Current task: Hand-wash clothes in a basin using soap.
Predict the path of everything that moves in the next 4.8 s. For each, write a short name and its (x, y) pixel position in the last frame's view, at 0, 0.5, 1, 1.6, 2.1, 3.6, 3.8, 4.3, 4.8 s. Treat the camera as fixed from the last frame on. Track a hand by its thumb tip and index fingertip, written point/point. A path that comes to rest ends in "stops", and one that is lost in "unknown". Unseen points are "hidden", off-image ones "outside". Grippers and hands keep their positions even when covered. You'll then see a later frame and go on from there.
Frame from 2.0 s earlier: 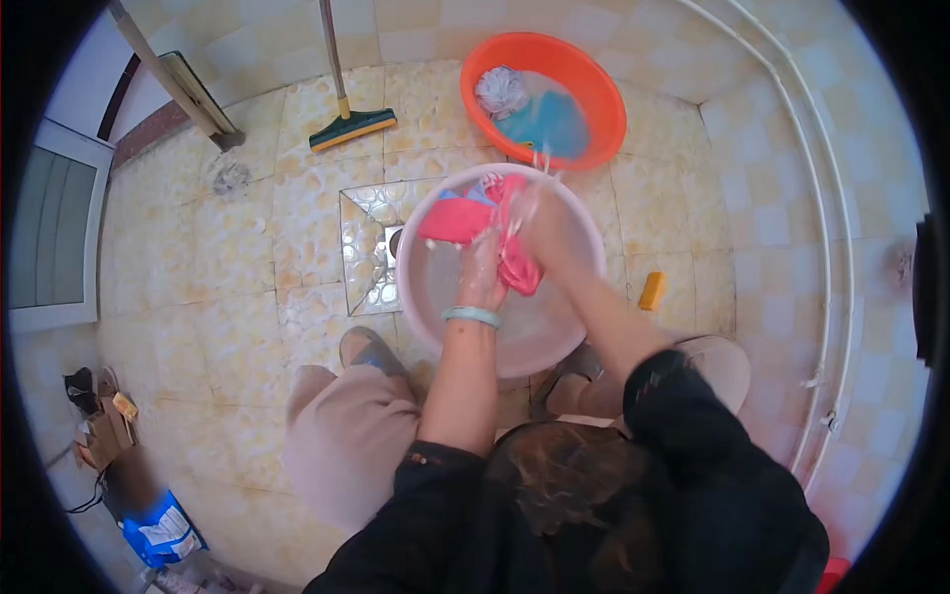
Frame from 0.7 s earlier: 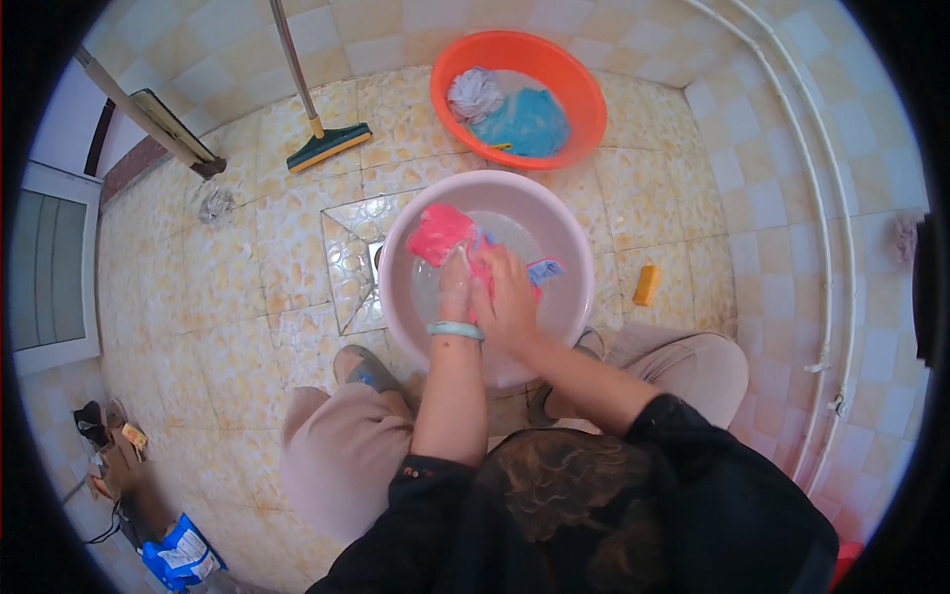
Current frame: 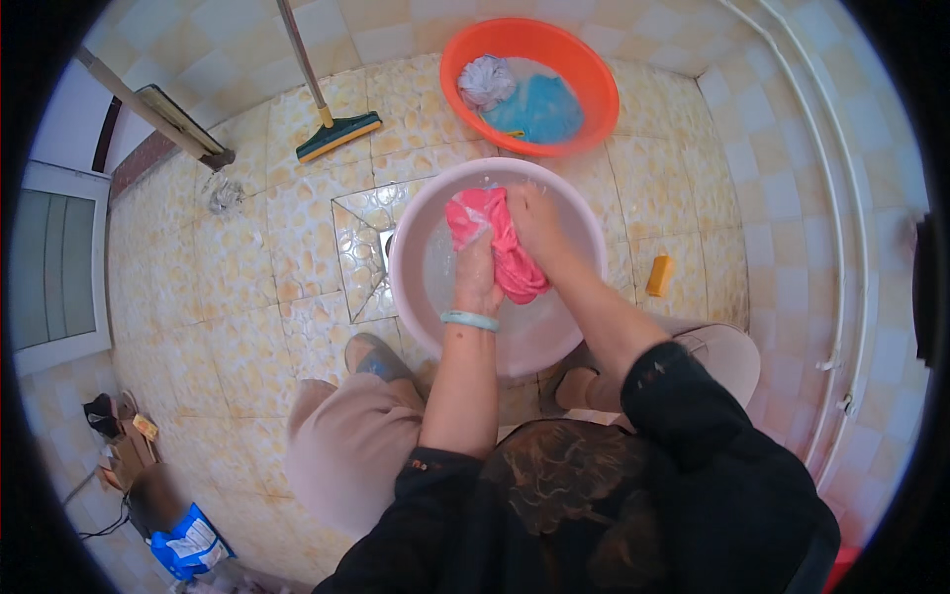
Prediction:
pink and blue garment: (497, 238) (518, 228) (529, 215) (546, 135) (451, 153) (509, 192) (507, 176) (528, 175) (510, 206)
left hand: (488, 220)/(498, 211) (511, 222)/(522, 214) (565, 255)/(553, 216) (488, 211)/(505, 211) (492, 144)/(512, 136) (499, 149)/(526, 145) (460, 147)/(481, 153) (477, 150)/(511, 156) (513, 146)/(538, 147)
right hand: (507, 199)/(503, 201) (548, 177)/(542, 174) (533, 187)/(531, 169) (633, 105)/(644, 83) (490, 155)/(505, 135) (525, 120)/(524, 128) (486, 190)/(485, 178) (459, 233)/(450, 217) (513, 167)/(499, 155)

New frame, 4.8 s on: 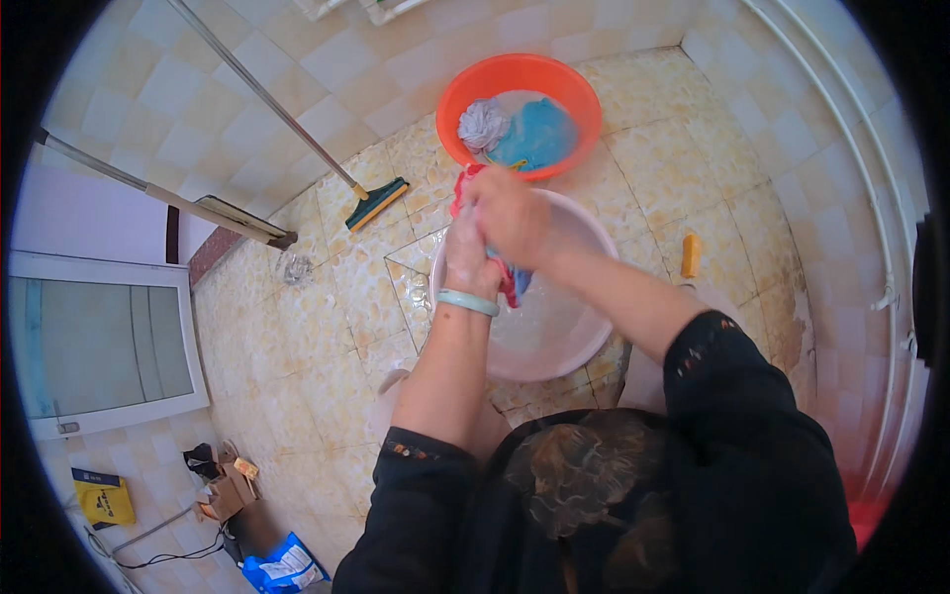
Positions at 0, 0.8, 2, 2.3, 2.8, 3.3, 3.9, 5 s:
pink and blue garment: (493, 238) (489, 213) (478, 177) (463, 189) (485, 189) (499, 225) (490, 201) (496, 145)
left hand: (482, 190)/(500, 184) (453, 176)/(471, 164) (474, 182)/(496, 169) (439, 195)/(453, 198) (445, 188)/(473, 171) (467, 182)/(487, 169) (447, 174)/(477, 158) (454, 188)/(525, 176)
right hand: (486, 207)/(473, 200) (514, 158)/(515, 157) (461, 228)/(475, 218) (438, 258)/(448, 252) (453, 232)/(431, 218) (488, 186)/(464, 179) (509, 158)/(495, 153) (498, 118)/(497, 102)

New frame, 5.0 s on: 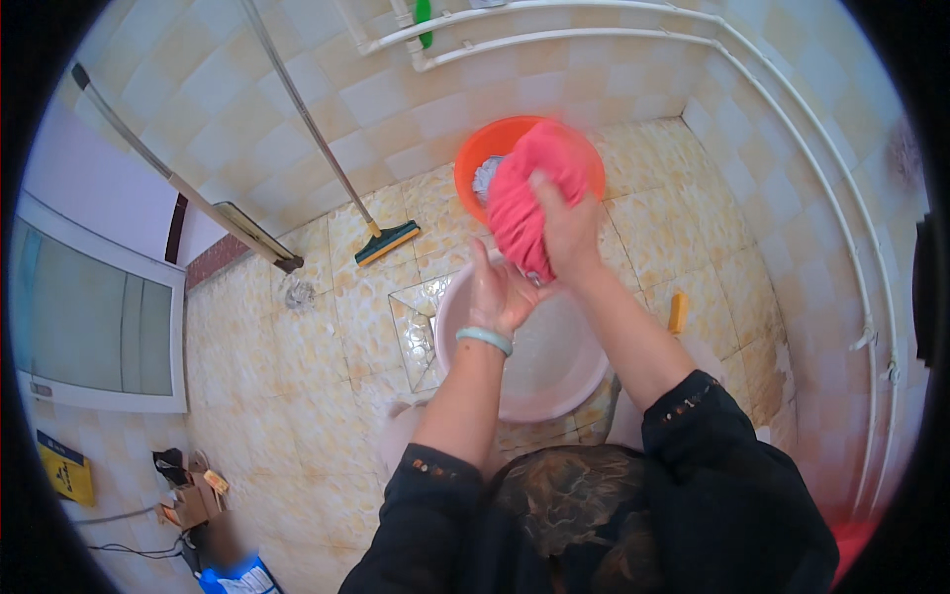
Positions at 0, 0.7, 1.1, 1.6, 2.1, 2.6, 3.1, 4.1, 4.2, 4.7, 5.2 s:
pink and blue garment: (527, 198) (501, 251) (507, 252) (503, 259) (501, 257) (481, 271) (486, 271) (532, 223) (514, 228) (516, 272) (508, 261)
left hand: (483, 232)/(545, 229) (478, 235)/(488, 223) (492, 241)/(504, 230) (490, 239)/(501, 231) (476, 242)/(488, 230) (460, 244)/(476, 236) (488, 248)/(497, 236) (468, 252)/(484, 243) (468, 266)/(493, 254) (499, 261)/(517, 243) (507, 263)/(507, 249)
right hand: (537, 173)/(534, 160) (492, 278)/(502, 241) (507, 253)/(518, 216) (506, 275)/(514, 230) (495, 276)/(501, 241) (475, 300)/(471, 258) (477, 309)/(478, 278) (577, 146)/(574, 145) (526, 173)/(526, 177) (526, 242)/(522, 231) (514, 247)/(523, 234)

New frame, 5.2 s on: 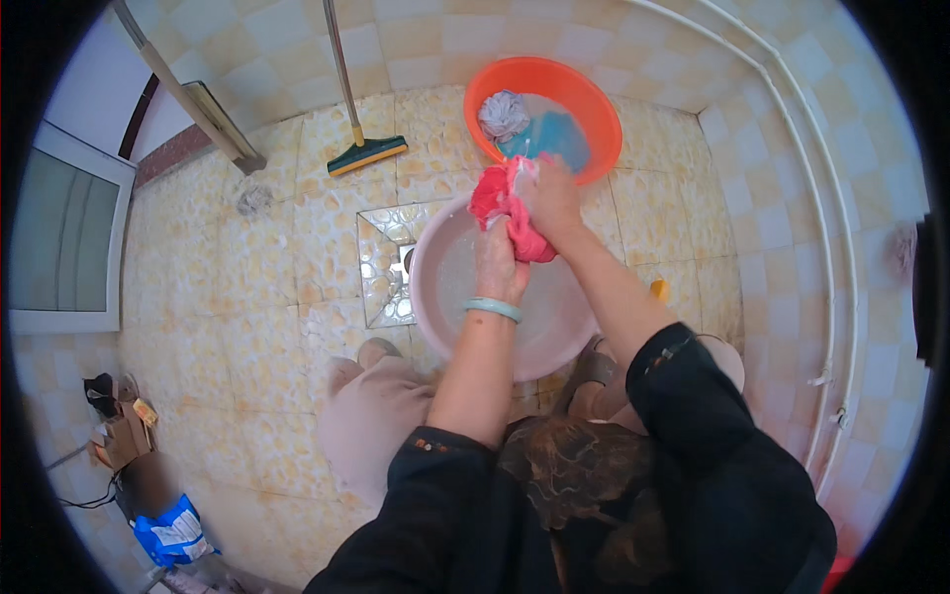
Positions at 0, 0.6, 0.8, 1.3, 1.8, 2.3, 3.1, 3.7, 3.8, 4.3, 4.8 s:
pink and blue garment: (506, 205) (495, 217) (491, 222) (484, 224) (503, 204) (558, 147) (498, 185) (491, 199) (483, 190) (524, 188) (505, 193)
left hand: (507, 206)/(510, 191) (482, 198)/(500, 184) (482, 202)/(496, 196) (472, 207)/(490, 196) (453, 186)/(482, 166) (485, 184)/(518, 173) (498, 195)/(502, 177) (498, 201)/(506, 183) (493, 206)/(500, 186) (528, 190)/(528, 172) (476, 184)/(520, 163)
right hand: (516, 191)/(527, 180) (510, 188)/(515, 184) (494, 284)/(498, 275) (495, 279)/(485, 269) (559, 187)/(539, 189) (633, 99)/(630, 84) (522, 175)/(534, 179) (501, 243)/(503, 228) (492, 221)/(498, 216) (557, 154)/(561, 163) (523, 154)/(533, 166)

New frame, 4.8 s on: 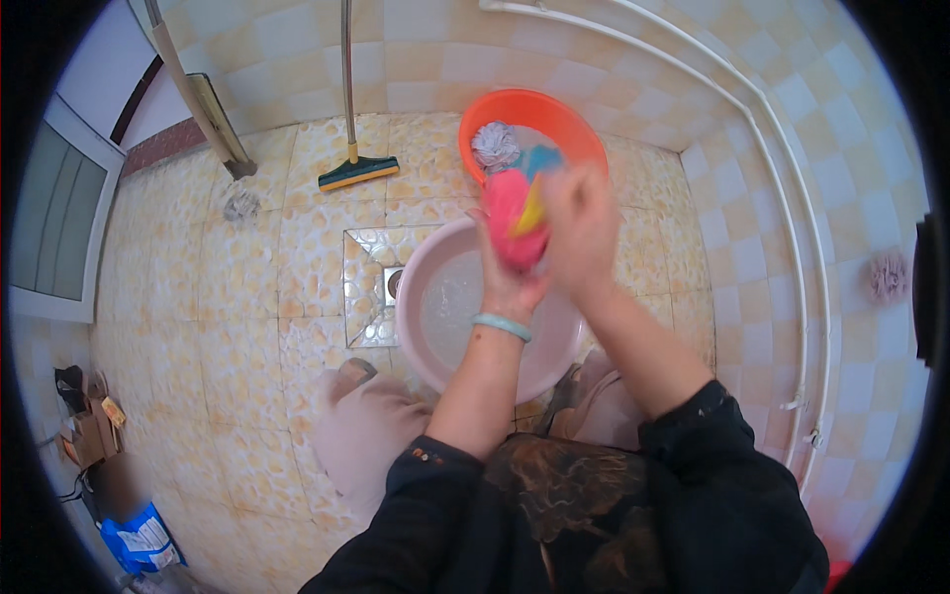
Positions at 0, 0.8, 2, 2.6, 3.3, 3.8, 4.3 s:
pink and blue garment: (517, 217) (480, 208) (481, 206) (584, 222) (567, 173) (510, 251) (502, 243)
left hand: (486, 205)/(529, 189) (498, 210)/(516, 202) (479, 240)/(495, 227) (576, 232)/(580, 207) (521, 227)/(541, 233) (504, 226)/(520, 207) (473, 216)/(495, 206)
right hand: (544, 181)/(550, 194) (500, 231)/(501, 220) (501, 242)/(491, 228) (558, 240)/(543, 233) (609, 118)/(593, 105) (508, 292)/(509, 252) (516, 276)/(512, 248)

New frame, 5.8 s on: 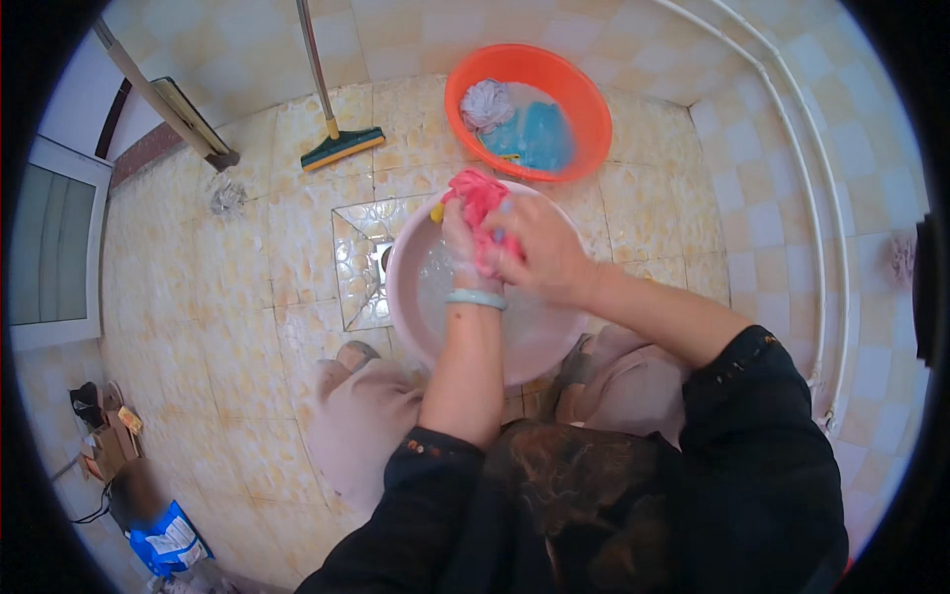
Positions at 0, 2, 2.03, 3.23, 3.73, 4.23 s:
pink and blue garment: (479, 215) (479, 209) (483, 208) (479, 209) (514, 193) (555, 112)
left hand: (458, 192)/(478, 180) (480, 203)/(503, 189) (478, 207)/(505, 193) (464, 204)/(488, 187) (482, 186)/(504, 163) (517, 185)/(547, 193)
right hand: (495, 242)/(498, 220) (491, 255)/(493, 236) (480, 272)/(480, 253) (492, 221)/(484, 207) (552, 177)/(525, 180) (583, 73)/(589, 38)

